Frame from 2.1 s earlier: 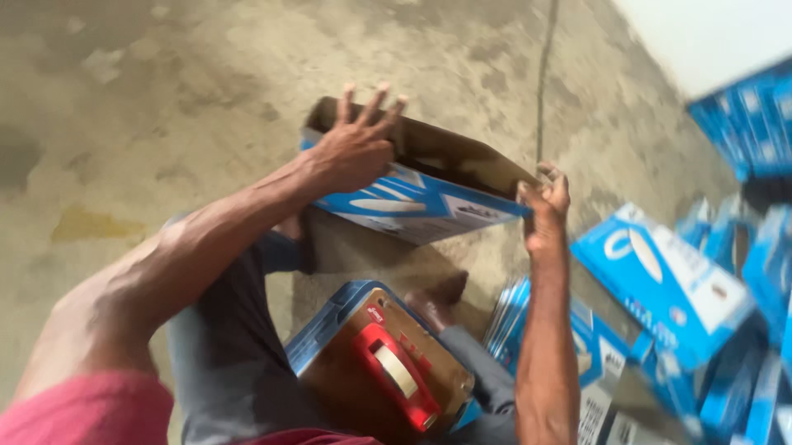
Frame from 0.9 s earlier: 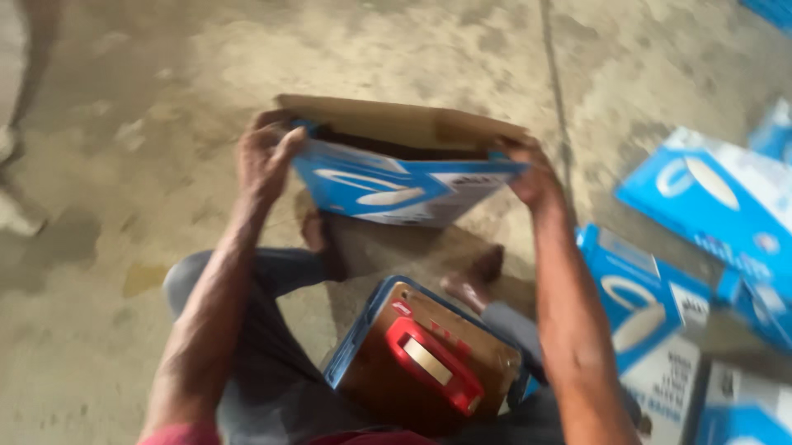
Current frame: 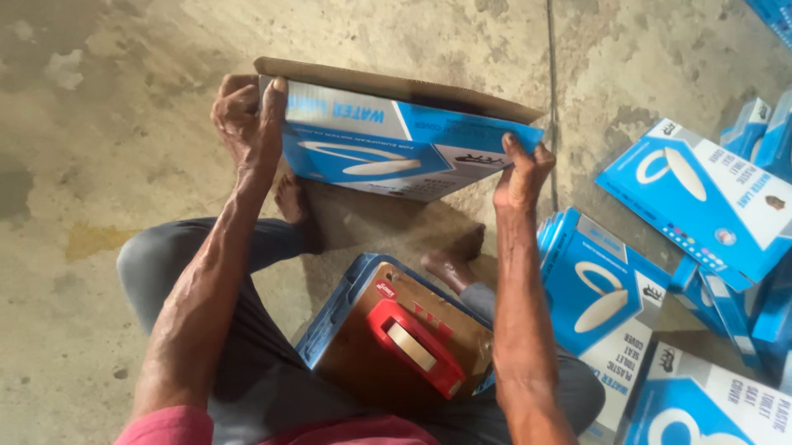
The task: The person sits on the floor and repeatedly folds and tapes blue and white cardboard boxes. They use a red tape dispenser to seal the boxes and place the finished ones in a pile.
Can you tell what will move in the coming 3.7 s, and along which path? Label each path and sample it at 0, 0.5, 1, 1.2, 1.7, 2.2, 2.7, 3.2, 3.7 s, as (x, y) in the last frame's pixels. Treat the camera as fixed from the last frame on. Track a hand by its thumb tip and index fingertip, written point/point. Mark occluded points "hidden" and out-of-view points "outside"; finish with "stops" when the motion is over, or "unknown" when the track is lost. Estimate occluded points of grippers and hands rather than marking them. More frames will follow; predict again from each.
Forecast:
blue and white cardboard box: (396, 146) (395, 142) (381, 147) (393, 140) (386, 146) (395, 145) (392, 146) (392, 145) (402, 162)
left hand: (281, 83)/(275, 92) (290, 96)/(275, 89) (286, 111)/(277, 67) (287, 104)/(282, 67) (285, 99)/(287, 79) (279, 96)/(285, 74) (276, 103)/(282, 78) (270, 102)/(294, 96) (372, 159)/(387, 126)
right hand: (506, 140)/(512, 135) (504, 142)/(560, 125) (433, 160)/(456, 130) (413, 159)/(419, 124) (437, 157)/(455, 93) (497, 132)/(508, 106) (505, 130)/(509, 116) (504, 120)/(514, 105) (509, 116)/(506, 112)

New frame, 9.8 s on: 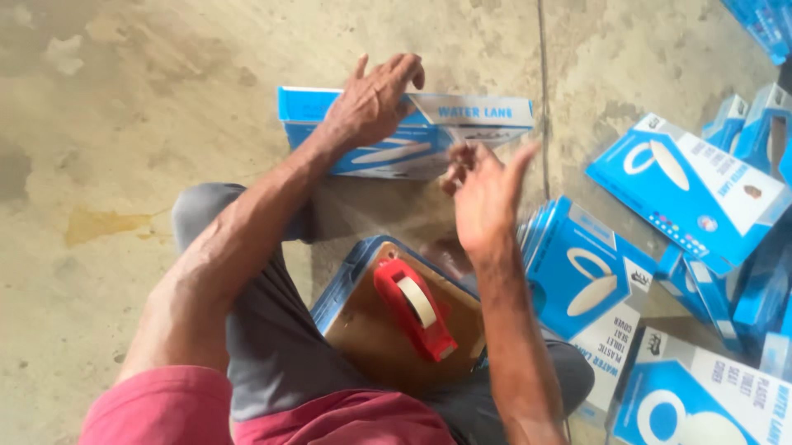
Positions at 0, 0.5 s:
blue and white cardboard box: (406, 133) (405, 116)
left hand: (410, 109)/(416, 82) (400, 86)/(429, 74)
right hand: (539, 152)/(466, 157) (509, 102)/(440, 121)

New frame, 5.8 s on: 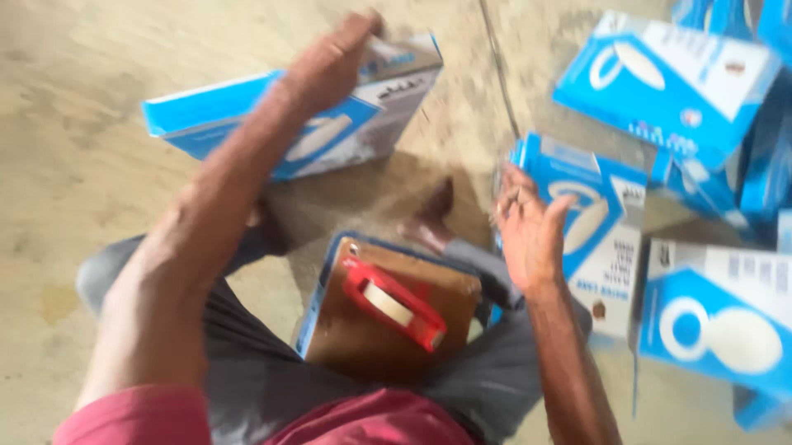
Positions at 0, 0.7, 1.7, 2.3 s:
blue and white cardboard box: (309, 117) (293, 110) (295, 100) (300, 92)
left hand: (357, 58)/(373, 36) (393, 45)/(389, 42) (391, 44)/(414, 49) (388, 42)/(415, 35)
right hand: (574, 195)/(508, 182) (413, 86)/(445, 36) (435, 76)/(429, 83) (443, 98)/(442, 91)

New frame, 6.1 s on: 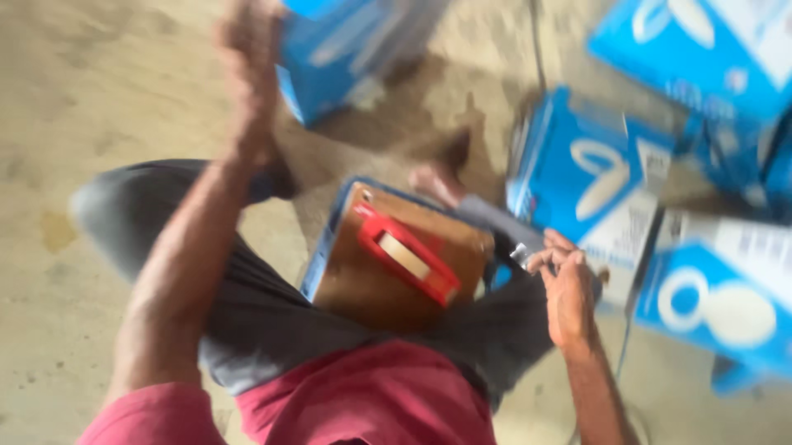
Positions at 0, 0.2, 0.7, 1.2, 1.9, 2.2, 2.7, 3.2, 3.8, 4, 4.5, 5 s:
blue and white cardboard box: hidden (396, 21) (354, 5) outside outside outside outside outside outside outside (419, 75) outside
strip of clear tape: (521, 256) (476, 202) (320, 18) (326, 14) (346, 19) hidden hidden hidden hidden hidden hidden hidden
right hand: (573, 253)/(547, 230) (543, 131)/(484, 89) outside/(343, 24) outside/(353, 30) (371, 46)/(366, 53) (413, 51)/(390, 51) (403, 29)/(386, 28) (342, 10)/outside (365, 9)/outside (363, 12)/outside (455, 96)/(480, 33) (755, 348)/outside

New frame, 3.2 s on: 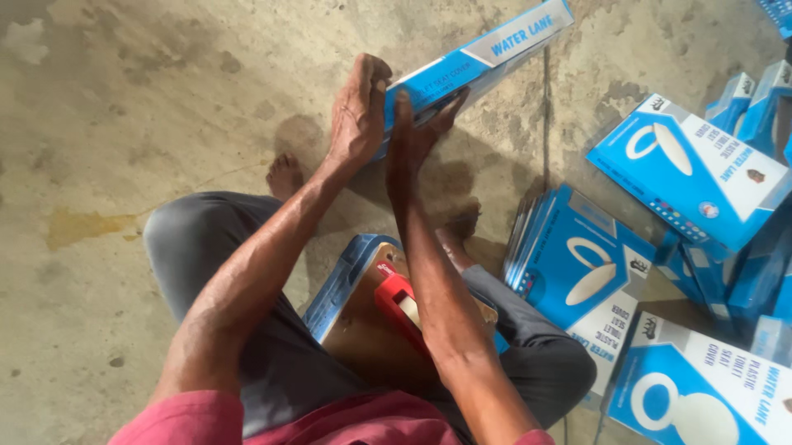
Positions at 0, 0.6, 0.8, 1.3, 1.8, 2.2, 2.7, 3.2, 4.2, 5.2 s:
blue and white cardboard box: (458, 77) (452, 88) (465, 83) (475, 167) outside hidden hidden hidden hidden hidden
flattened blue and white cardboard box: (588, 287) (588, 287) (588, 287) (588, 287) (588, 287) (588, 287) (588, 287) (572, 275) (613, 277) (705, 329)
left hand: (381, 83)/(383, 72) (403, 120)/(391, 77) (401, 148)/(383, 78) (396, 182)/(412, 148) (392, 158)/(408, 106) (383, 169)/(394, 130) (340, 156)/(346, 125) (346, 153)/(354, 120) unknown
right hand: (412, 100)/(464, 93) (425, 99)/(468, 92) (421, 100)/(460, 94) (498, 186)/(539, 150) (736, 437)/outside outside (512, 345)/(506, 357) (493, 344)/(492, 360) (482, 306)/(513, 305) (639, 422)/(657, 412)

